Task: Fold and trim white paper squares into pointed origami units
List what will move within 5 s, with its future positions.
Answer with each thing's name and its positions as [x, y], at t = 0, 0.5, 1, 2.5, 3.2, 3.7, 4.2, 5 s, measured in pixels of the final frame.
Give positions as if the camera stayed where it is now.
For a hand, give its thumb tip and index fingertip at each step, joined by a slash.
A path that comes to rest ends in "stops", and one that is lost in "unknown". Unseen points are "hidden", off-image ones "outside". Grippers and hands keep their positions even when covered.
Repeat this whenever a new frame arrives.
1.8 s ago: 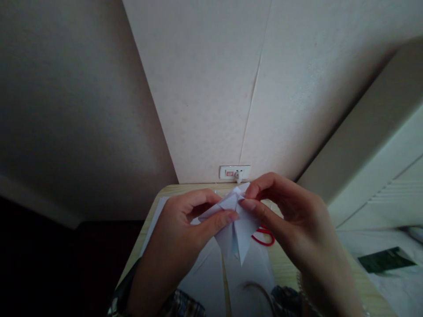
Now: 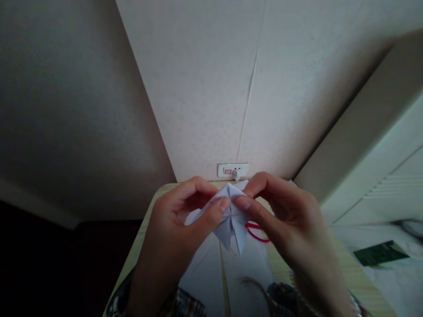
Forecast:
folded white paper origami unit: [228, 216] [219, 206] [227, 205] [222, 170] [229, 197] [229, 196] [217, 202] [198, 213]
left hand: [228, 199]/[227, 207] [219, 193]/[212, 198] [230, 195]/[220, 190] [209, 169]/[220, 157] [218, 181]/[225, 175] [221, 175]/[229, 172] [221, 181]/[223, 182] [192, 175]/[197, 203]
right hand: [230, 197]/[245, 213] [234, 196]/[233, 202] [234, 196]/[240, 214] [235, 186]/[219, 181] [238, 182]/[239, 174] [245, 182]/[242, 182] [234, 192]/[223, 186] [225, 208]/[195, 195]

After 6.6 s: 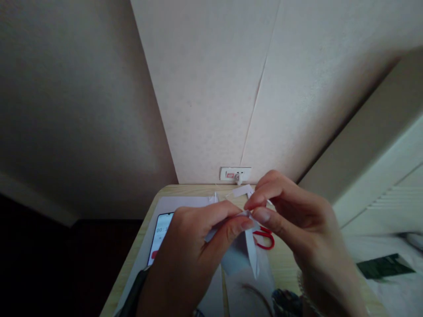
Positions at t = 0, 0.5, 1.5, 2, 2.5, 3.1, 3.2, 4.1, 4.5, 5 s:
folded white paper origami unit: [238, 243] [239, 222] [252, 237] [252, 252] [249, 248] [246, 237] [247, 236] [242, 232] [244, 236] [243, 237]
left hand: [249, 211]/[255, 238] [259, 219]/[262, 217] [255, 207]/[266, 236] [255, 214]/[258, 251] [251, 214]/[255, 248] [245, 207]/[266, 223] [246, 207]/[267, 221] [244, 208]/[259, 223] [243, 207]/[256, 220] [245, 209]/[261, 223]
right hand: [246, 203]/[252, 220] [251, 193]/[260, 208] [254, 208]/[275, 226] [260, 220]/[271, 231] [257, 217]/[269, 229] [252, 216]/[261, 217] [250, 213]/[260, 215] [250, 213]/[259, 219] [252, 210]/[263, 218] [250, 212]/[268, 228]

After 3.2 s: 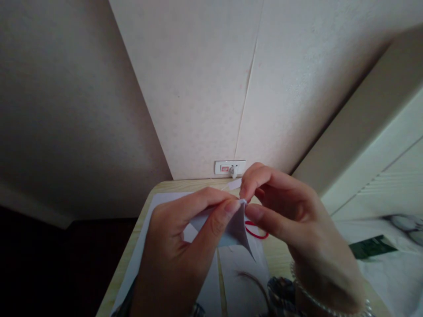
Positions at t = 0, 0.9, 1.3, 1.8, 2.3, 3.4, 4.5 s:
folded white paper origami unit: [231, 228] [227, 224] [230, 227] [229, 229] [226, 214] [228, 215] [219, 205]
left hand: [232, 198]/[254, 211] [230, 200]/[245, 213] [229, 199]/[243, 211] [231, 200]/[248, 214] [244, 210]/[249, 201] [242, 210]/[237, 213] [226, 196]/[228, 215]
right hand: [234, 204]/[244, 206] [236, 204]/[244, 209] [238, 201]/[248, 208] [235, 203]/[254, 218] [240, 186]/[250, 203] [233, 197]/[253, 215] [222, 206]/[246, 228]

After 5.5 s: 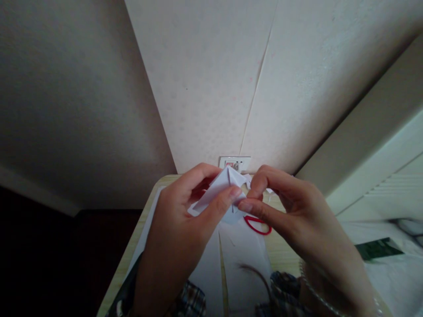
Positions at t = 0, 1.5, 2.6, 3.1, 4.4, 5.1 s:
folded white paper origami unit: [222, 194] [233, 180] [248, 187] [247, 187] [230, 185] [230, 190]
left hand: [233, 186]/[235, 194] [234, 193]/[229, 152] [241, 202]/[230, 160] [239, 200]/[226, 165] [223, 185]/[220, 165] [240, 193]/[234, 197]
right hand: [229, 197]/[256, 213] [240, 190]/[258, 207] [238, 190]/[232, 184] [239, 191]/[233, 187] [240, 194]/[248, 199] [244, 186]/[250, 165]

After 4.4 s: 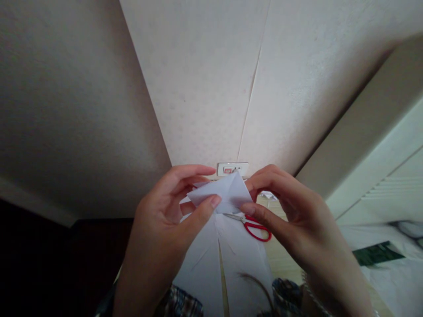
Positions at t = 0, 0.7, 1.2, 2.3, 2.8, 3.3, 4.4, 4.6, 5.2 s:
folded white paper origami unit: [225, 194] [225, 198] [229, 206] [256, 194] [261, 202] [250, 198] [245, 213] [246, 215] [223, 186]
left hand: [219, 193]/[215, 175] [234, 201]/[228, 205] [238, 211]/[238, 190] [236, 201]/[255, 210] [250, 201]/[268, 202] [247, 207]/[254, 208] [259, 221]/[270, 222] [262, 224]/[275, 221] [234, 185]/[233, 177]
right hand: [235, 202]/[242, 206] [237, 194]/[243, 174] [239, 191]/[242, 193] [254, 183]/[265, 189] [258, 181]/[271, 197] [256, 186]/[267, 198] [239, 193]/[245, 207] [239, 196]/[247, 207] [228, 199]/[246, 199]

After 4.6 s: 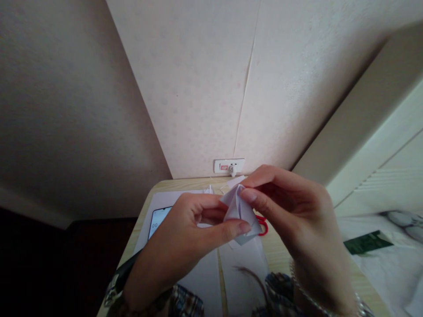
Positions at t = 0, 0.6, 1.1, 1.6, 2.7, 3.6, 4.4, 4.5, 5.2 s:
folded white paper origami unit: [239, 212] [216, 182] [204, 181] [199, 180] [202, 182] [202, 183] [211, 185] [213, 184] [224, 196]
left hand: [257, 220]/[269, 217] [227, 182]/[226, 173] [222, 175]/[218, 177] [218, 173]/[215, 177] [210, 173]/[220, 171] [213, 170]/[217, 169] [219, 170]/[225, 170] [220, 171]/[223, 170] [225, 186]/[232, 180]
right hand: [232, 193]/[240, 204] [221, 196]/[240, 196] [220, 190]/[246, 182] [215, 194]/[218, 202] [220, 196]/[225, 214] [223, 192]/[225, 207] [223, 189]/[232, 189] [227, 190]/[235, 191] [235, 188]/[245, 194]

